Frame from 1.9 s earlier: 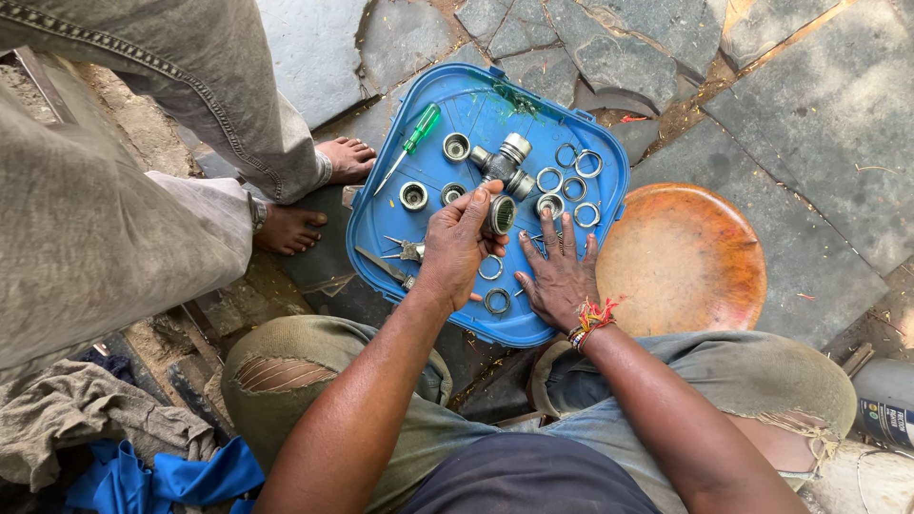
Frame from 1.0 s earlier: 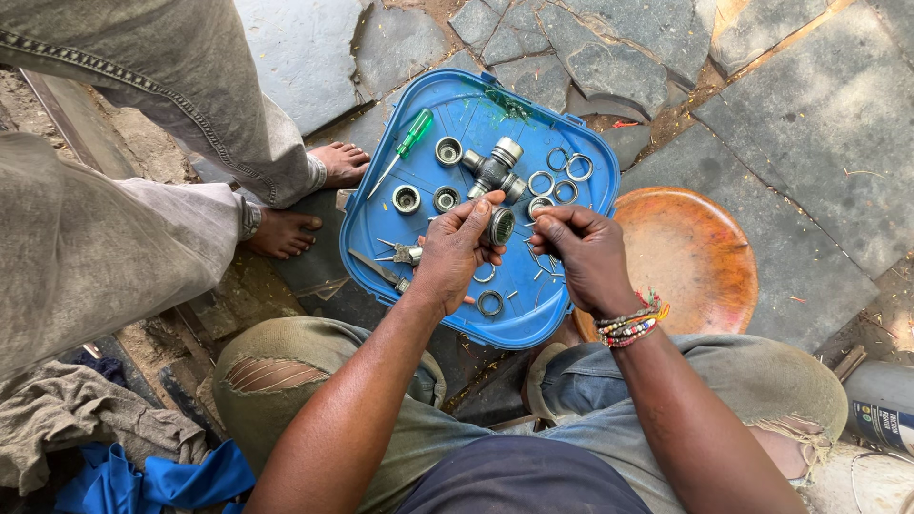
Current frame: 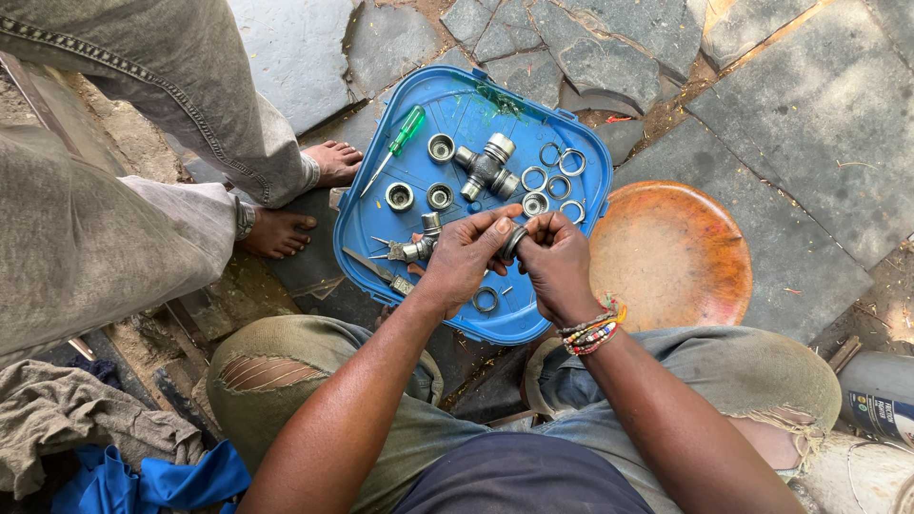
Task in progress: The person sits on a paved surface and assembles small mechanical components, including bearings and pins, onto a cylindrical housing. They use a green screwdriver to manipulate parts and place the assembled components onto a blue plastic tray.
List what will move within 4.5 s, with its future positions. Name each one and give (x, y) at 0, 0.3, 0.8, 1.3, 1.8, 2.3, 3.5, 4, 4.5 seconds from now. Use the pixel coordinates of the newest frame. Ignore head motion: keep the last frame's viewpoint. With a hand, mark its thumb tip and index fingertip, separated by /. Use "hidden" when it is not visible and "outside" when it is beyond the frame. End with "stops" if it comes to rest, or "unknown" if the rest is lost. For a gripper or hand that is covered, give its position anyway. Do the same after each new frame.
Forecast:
steel bearing cup: (513, 243) (511, 243) (506, 241) (505, 237) (499, 230) (489, 228) (489, 232) stops
left hand: (507, 222)/(521, 210) (504, 221)/(517, 211) (497, 218)/(512, 208) (492, 214)/(510, 208) (484, 206)/(504, 201) (473, 202)/(494, 206) (479, 208)/(494, 210) (484, 211)/(496, 209) (487, 214)/(499, 210)
right hand: (513, 230)/(525, 233) (512, 231)/(525, 231) (511, 234)/(522, 229) (511, 236)/(522, 229) (524, 228)/(523, 216) (528, 254)/(529, 248) (516, 233)/(513, 227) (504, 233)/(513, 232) (503, 231)/(515, 228)

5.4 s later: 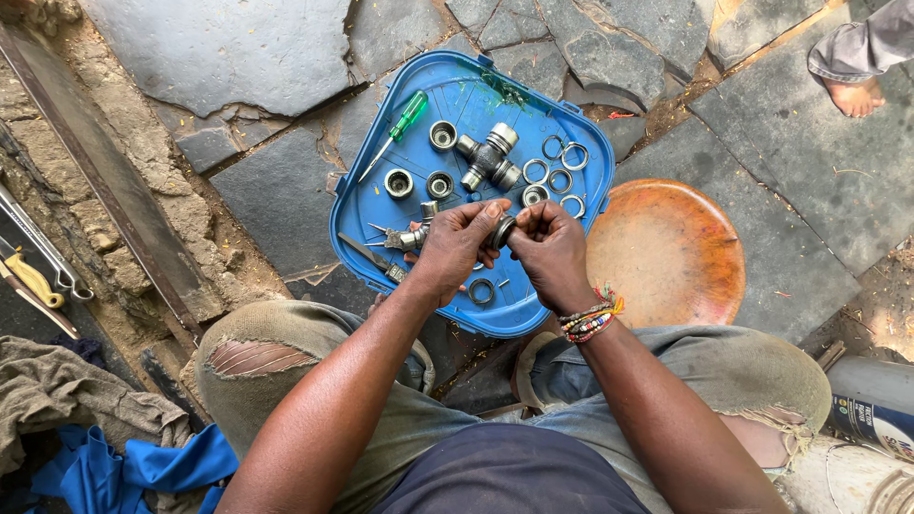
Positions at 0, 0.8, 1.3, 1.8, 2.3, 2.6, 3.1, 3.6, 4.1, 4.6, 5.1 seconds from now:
steel bearing cup: (503, 233) (496, 225) (489, 216) (484, 202) (490, 206) (491, 208) (495, 221) (505, 233) (506, 232) (509, 240) (498, 228)
left hand: (495, 206)/(511, 209) (486, 197)/(504, 202) (474, 190)/(496, 191) (461, 176)/(488, 179) (474, 182)/(494, 182) (476, 184)/(496, 183) (486, 192)/(502, 203) (505, 208)/(512, 216) (505, 207)/(514, 219) (507, 214)/(521, 224) (485, 199)/(506, 210)
right hand: (509, 230)/(518, 222) (507, 244)/(498, 221) (503, 252)/(490, 210) (561, 217)/(563, 211) (515, 288)/(515, 281) (512, 287)/(514, 282) (534, 228)/(537, 221) (517, 233)/(527, 229) (519, 230)/(525, 225) (513, 232)/(524, 234) (519, 231)/(518, 224)

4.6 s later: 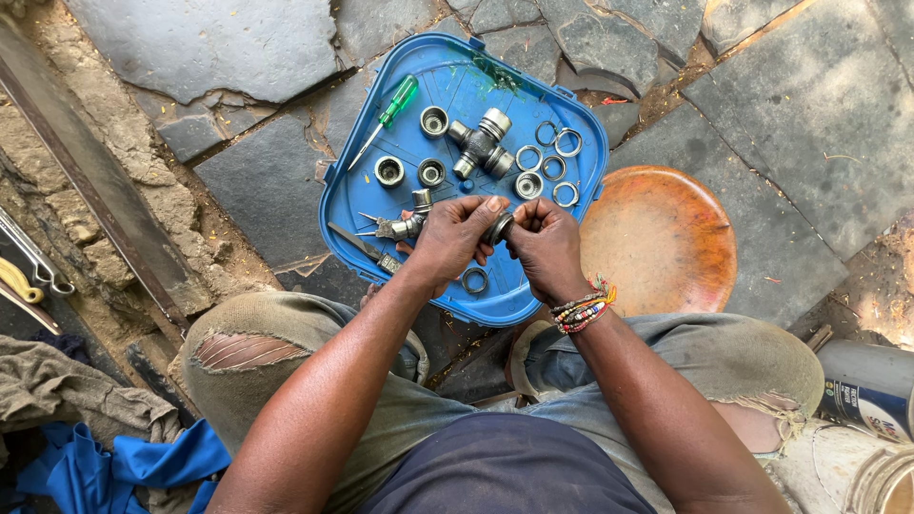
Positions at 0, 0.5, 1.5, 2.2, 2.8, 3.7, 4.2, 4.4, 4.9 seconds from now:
steel bearing cup: (498, 228) (487, 216) (482, 213) (480, 211) (481, 210) (491, 213) (492, 215) (492, 216) (498, 220)
small steel needle roller: hidden hidden hidden (515, 219) (504, 202) hidden hidden hidden hidden
left hand: (497, 202)/(511, 212) (474, 185)/(495, 197) (467, 173)/(493, 199) (463, 169)/(488, 198) (470, 173)/(486, 194) (482, 183)/(496, 198) (481, 182)/(497, 198) (482, 182)/(497, 198) (492, 190)/(502, 203)
right hand: (503, 220)/(513, 222) (508, 219)/(507, 212) (516, 232)/(519, 227) (520, 210)/(519, 212) (517, 206)/(514, 198) (501, 217)/(514, 210) (506, 211)/(515, 205) stops

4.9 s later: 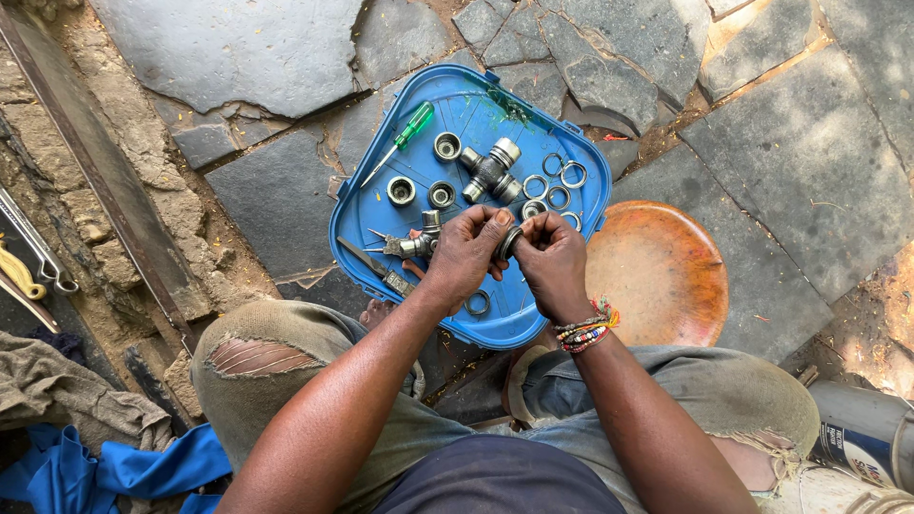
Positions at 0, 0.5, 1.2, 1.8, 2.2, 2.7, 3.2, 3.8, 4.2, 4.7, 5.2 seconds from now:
steel bearing cup: (508, 243) (501, 236) (501, 231) (495, 230) (494, 234) (499, 241) (498, 239) (501, 244) (499, 241) (495, 244) (491, 231)
left hand: (504, 214)/(512, 226) (494, 206)/(504, 219) (490, 200)/(502, 217) (485, 198)/(495, 216) (491, 203)/(493, 225) (501, 211)/(503, 227) (497, 209)/(499, 232) (502, 214)/(505, 234) (496, 206)/(501, 233) (496, 211)/(497, 237) (485, 200)/(491, 222)
right hand: (511, 231)/(520, 234) (513, 234)/(514, 229) (527, 255)/(531, 252) (545, 221)/(544, 223) (519, 232)/(517, 224) (509, 240)/(517, 232) (514, 235)/(514, 230) (508, 237)/(519, 237) (510, 239)/(517, 232) (503, 241)/(509, 236) (527, 258)/(534, 258)

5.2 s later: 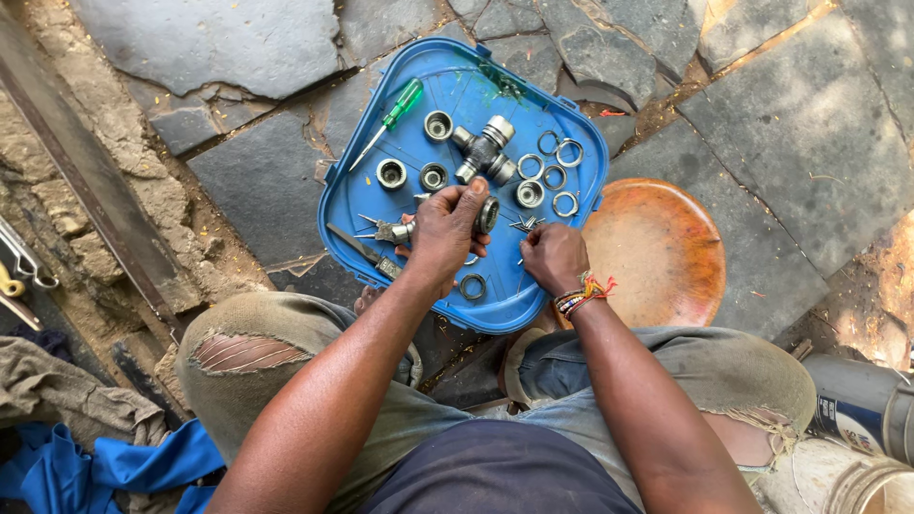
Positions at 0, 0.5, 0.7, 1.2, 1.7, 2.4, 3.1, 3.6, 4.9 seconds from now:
left hand: (479, 184)/(485, 206) (480, 183)/(486, 208) (481, 184)/(487, 209) (482, 188)/(485, 213) (485, 191)/(486, 218) (488, 191)/(490, 219) (487, 190)/(489, 219) (492, 193)/(490, 224) (482, 189)/(485, 225)
right hand: (523, 242)/(530, 242) (522, 232)/(523, 234) (529, 216)/(529, 216) (507, 215)/(503, 207) (501, 219)/(501, 217) (500, 218)/(506, 211) (498, 226)/(502, 213) (500, 220)/(504, 216) (489, 220)/(498, 219)

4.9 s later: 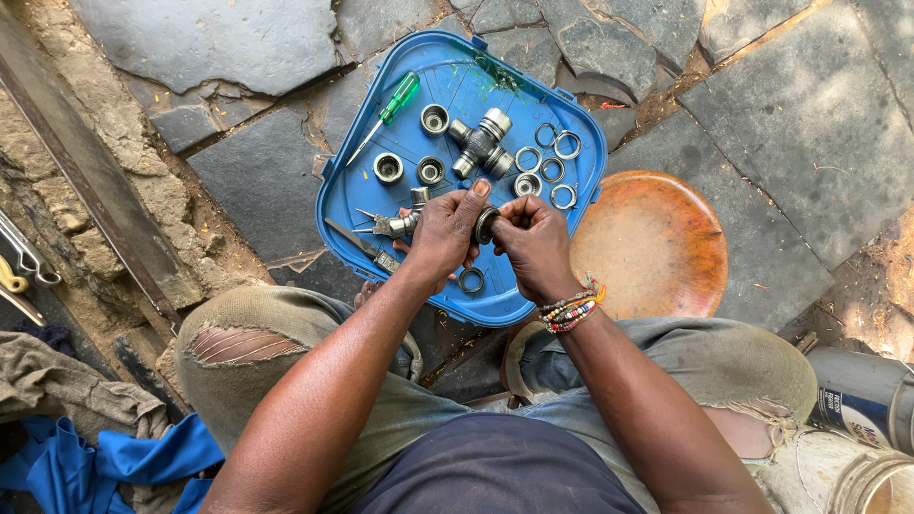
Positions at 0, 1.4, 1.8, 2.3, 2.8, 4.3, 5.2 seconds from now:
left hand: (482, 186)/(486, 222) (460, 164)/(482, 207) (460, 165)/(481, 211) (477, 176)/(480, 218) (482, 182)/(479, 224) (485, 185)/(482, 227) (470, 174)/(476, 216)
right hand: (490, 217)/(499, 216) (523, 251)/(522, 250) (521, 252)/(526, 249) (510, 220)/(507, 218) (491, 227)/(497, 222) (492, 220)/(502, 218) (501, 225)/(499, 217)

